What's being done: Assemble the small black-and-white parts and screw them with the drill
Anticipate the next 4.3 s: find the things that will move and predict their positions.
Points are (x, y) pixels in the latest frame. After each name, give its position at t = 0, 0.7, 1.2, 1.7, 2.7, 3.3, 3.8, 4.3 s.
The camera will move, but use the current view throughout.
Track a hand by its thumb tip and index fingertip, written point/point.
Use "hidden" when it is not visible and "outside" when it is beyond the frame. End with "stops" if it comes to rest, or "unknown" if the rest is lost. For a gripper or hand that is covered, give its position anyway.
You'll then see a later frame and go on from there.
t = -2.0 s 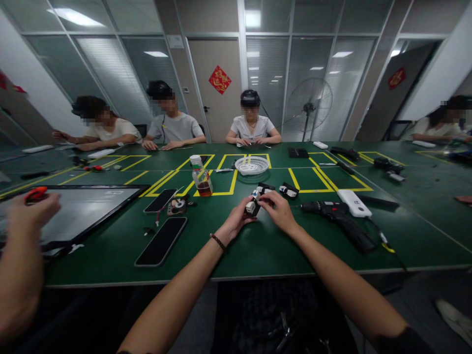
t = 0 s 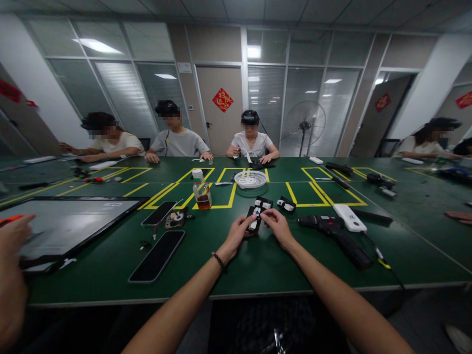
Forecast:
small black-and-white module: (255, 219) (257, 220) (256, 221) (256, 218) (245, 216) (239, 214) (243, 218) (245, 218)
black cordless drill: (336, 230) (336, 230) (336, 230) (336, 230) hidden (319, 238) (306, 244) (308, 245)
left hand: (255, 217)/(254, 221) (254, 218)/(255, 220) (254, 219)/(256, 218) (258, 223)/(260, 219) (248, 217)/(248, 217) (242, 215)/(241, 214) (247, 221)/(243, 216) (250, 223)/(245, 217)

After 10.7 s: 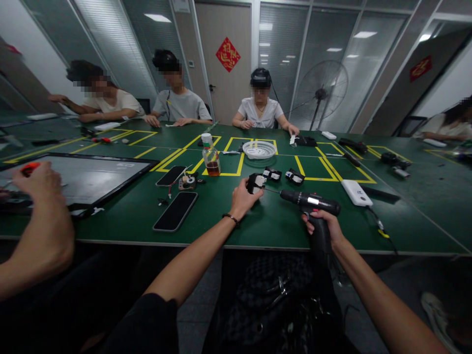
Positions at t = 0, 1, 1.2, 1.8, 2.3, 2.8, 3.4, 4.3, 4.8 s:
small black-and-white module: (257, 182) (257, 181) (252, 180) (257, 185) (257, 187) (248, 179) stops
black cordless drill: (318, 211) (319, 210) (326, 208) (346, 208) (339, 204) stops
left hand: (263, 190)/(252, 179) (262, 189)/(252, 179) (257, 187)/(248, 178) (261, 194)/(255, 183) (258, 197)/(255, 178) (252, 182)/(249, 178) stops
right hand: (314, 214)/(308, 217) (316, 213)/(309, 213) (325, 210)/(318, 207) (343, 205)/(337, 203) (334, 202)/(330, 206) (333, 198)/(345, 209) (331, 196)/(347, 200) (268, 186)/(267, 188) (265, 199)/(262, 195)

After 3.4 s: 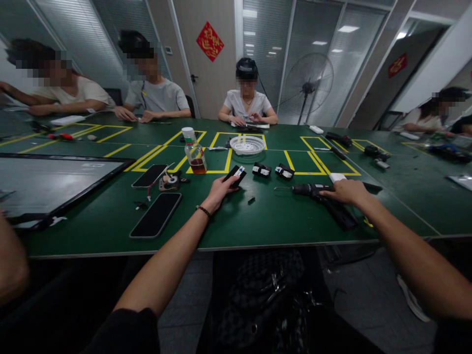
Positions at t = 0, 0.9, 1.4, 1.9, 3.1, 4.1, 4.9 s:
small black-and-white module: (235, 176) (236, 178) (237, 177) (238, 177) (239, 181) (241, 185) (240, 186)
left hand: (238, 177)/(238, 176) (240, 179)/(240, 177) (240, 180)/(239, 177) (240, 181)/(240, 178) (247, 186)/(240, 174) (247, 185)/(247, 180) (248, 186)/(246, 180)
right hand: (320, 190)/(336, 194) (258, 183)/(256, 185) (255, 196)/(251, 193) (254, 197)/(250, 197) (250, 178)/(249, 176) stops

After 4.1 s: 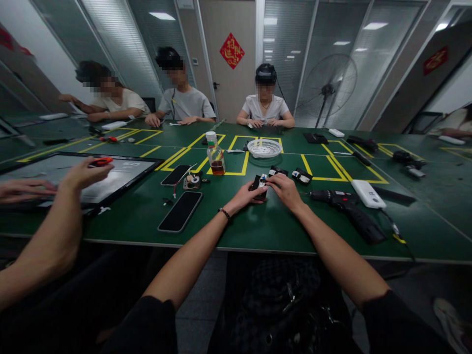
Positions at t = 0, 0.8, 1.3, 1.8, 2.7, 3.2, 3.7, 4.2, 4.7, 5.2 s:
left hand: (266, 188)/(264, 183) (266, 190)/(264, 183) (266, 189)/(262, 183) (267, 191)/(259, 180) (261, 183)/(262, 179) (261, 183)/(260, 179) (261, 186)/(254, 175) (261, 187)/(254, 175) (264, 190)/(259, 180) (265, 193)/(260, 178)

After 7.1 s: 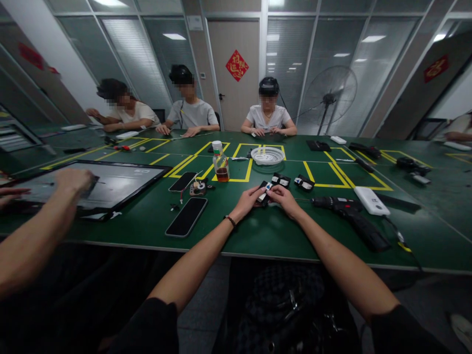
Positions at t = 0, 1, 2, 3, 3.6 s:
small black-and-white module: (264, 193) (266, 195) (266, 196) (257, 187) (256, 178)
left hand: (264, 189)/(266, 188) (263, 190)/(264, 186) (263, 190)/(264, 187) (263, 189)/(254, 178) (262, 181)/(252, 173)
right hand: (269, 193)/(270, 193) (270, 192)/(277, 191) (270, 192)/(276, 189) (276, 198)/(277, 188) (339, 208)/(332, 204)

